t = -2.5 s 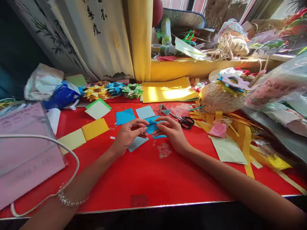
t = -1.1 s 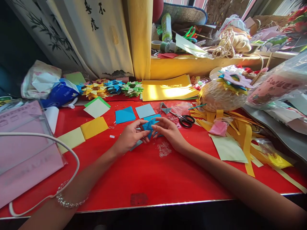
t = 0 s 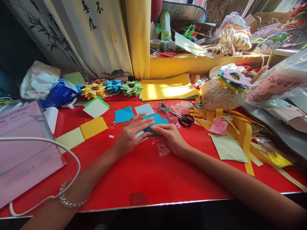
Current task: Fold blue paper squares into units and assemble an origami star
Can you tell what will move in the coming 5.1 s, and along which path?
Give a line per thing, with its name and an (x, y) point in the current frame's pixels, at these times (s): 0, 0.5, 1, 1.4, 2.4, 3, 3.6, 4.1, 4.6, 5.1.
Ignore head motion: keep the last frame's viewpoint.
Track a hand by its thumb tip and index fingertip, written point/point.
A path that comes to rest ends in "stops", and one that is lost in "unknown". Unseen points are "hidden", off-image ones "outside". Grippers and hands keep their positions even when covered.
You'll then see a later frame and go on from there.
left hand: (151, 134)/(156, 122) (147, 125)/(147, 121) (149, 126)/(149, 128) (149, 127)/(147, 133) (140, 122)/(143, 117) (145, 126)/(149, 125) (146, 124)/(147, 130) (147, 126)/(148, 129) (149, 128)/(151, 125) (149, 130)/(147, 129)
right hand: (153, 128)/(149, 130) (153, 127)/(150, 124) (150, 131)/(149, 139) (148, 134)/(150, 143) (155, 124)/(153, 131) (149, 132)/(151, 140) (147, 135)/(149, 144) (150, 129)/(151, 136) (154, 125)/(151, 124) (154, 126)/(154, 134)

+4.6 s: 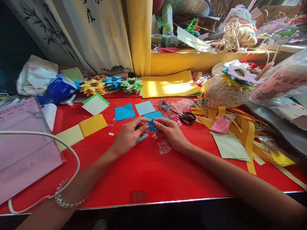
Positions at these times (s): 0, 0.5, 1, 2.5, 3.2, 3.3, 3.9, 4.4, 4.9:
small folded blue paper unit: (151, 125) (152, 130) (170, 101) (157, 97) stops
blue paper square: (153, 116) (153, 116) (153, 116) (153, 116) (153, 116) (153, 116) (157, 112) (155, 111) (156, 107)
left hand: (150, 126)/(152, 123) (149, 127)/(147, 127) (135, 116)/(137, 117) (153, 125)/(153, 122) (152, 128)/(153, 122) (152, 128)/(153, 122) (154, 129)/(152, 122) (145, 116)/(152, 111) (153, 116)/(154, 119)
right hand: (154, 122)/(151, 122) (154, 123)/(154, 132) (175, 98)/(171, 105) (170, 112)/(167, 116) (170, 112)/(167, 115) (170, 112)/(166, 115) (160, 122)/(162, 114) (161, 117)/(158, 122) (164, 117)/(158, 115)

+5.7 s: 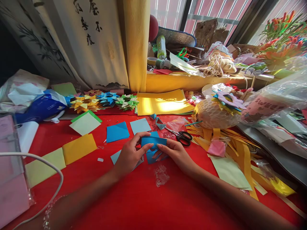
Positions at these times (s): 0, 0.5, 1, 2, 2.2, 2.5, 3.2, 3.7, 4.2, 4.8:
blue paper square: (153, 142) (154, 143) (153, 144) (154, 145) (154, 148) (151, 152) (151, 159) (147, 162) (146, 159) (150, 156)
left hand: (152, 144)/(150, 135) (152, 143)/(150, 136) (152, 144)/(150, 139) (152, 144)/(148, 145) (154, 147)/(149, 149) (153, 145)/(151, 148) (152, 144)/(150, 149) (152, 146)/(149, 151) (145, 138)/(139, 147) (156, 154)/(155, 145)
right hand: (159, 145)/(154, 147) (158, 146)/(153, 146) (158, 147)/(153, 146) (160, 143)/(158, 146) (162, 142)/(162, 147) (159, 147)/(157, 152) (157, 151)/(157, 157) (152, 161)/(158, 169) (157, 156)/(161, 158) (149, 171)/(149, 148)

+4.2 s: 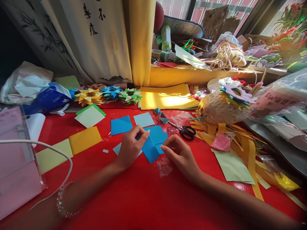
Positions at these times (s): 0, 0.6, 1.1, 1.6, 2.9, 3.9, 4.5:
blue paper square: (151, 149) (155, 147) (158, 146) (157, 161) (160, 165) (162, 159) (157, 163)
left hand: (149, 131)/(143, 139) (161, 146)/(159, 137) (158, 141)/(158, 129) (149, 153)/(147, 155) (152, 168)/(158, 165) (156, 153)/(149, 161) (151, 150)/(150, 155)
right hand: (161, 148)/(164, 150) (152, 163)/(152, 141) (156, 156)/(154, 149) (162, 154)/(156, 161) (158, 157)/(156, 160) (161, 154)/(161, 160) (160, 152)/(158, 154)

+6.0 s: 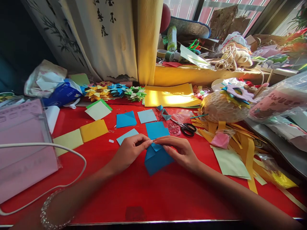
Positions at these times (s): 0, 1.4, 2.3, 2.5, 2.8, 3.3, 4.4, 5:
blue paper square: (158, 157) (154, 147) (157, 146) (157, 148) (158, 149) (158, 150) (158, 157) (159, 153)
left hand: (153, 141)/(152, 148) (145, 134)/(144, 140) (154, 144)/(150, 149) (151, 141)/(153, 144) (152, 141)/(154, 145) (150, 139)/(150, 147) (153, 146)/(151, 152) (154, 144)/(151, 149)
right hand: (164, 147)/(154, 146) (166, 133)/(165, 140) (160, 142)/(156, 138) (162, 142)/(153, 138) (163, 143)/(153, 137) (164, 144)/(153, 141) (156, 148)/(153, 156) (159, 142)/(156, 149)

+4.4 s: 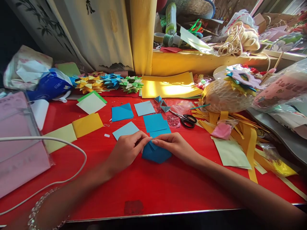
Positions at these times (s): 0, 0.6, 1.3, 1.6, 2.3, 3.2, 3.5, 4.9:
blue paper square: (156, 151) (157, 147) (157, 152) (157, 154) (154, 136) (155, 137) (154, 138) (153, 134)
left hand: (151, 139)/(149, 145) (152, 137)/(148, 143) (153, 140)/(149, 144) (153, 141)/(151, 146) (152, 137)/(149, 138) (153, 139)/(152, 146) (152, 139)/(147, 148) (151, 139)/(149, 139)
right hand: (154, 142)/(151, 150) (157, 135)/(154, 142) (154, 141)/(159, 149) (153, 146)/(157, 151) (155, 140)/(154, 144) (155, 141)/(155, 145) (154, 142)/(155, 145) (155, 142)/(153, 141)

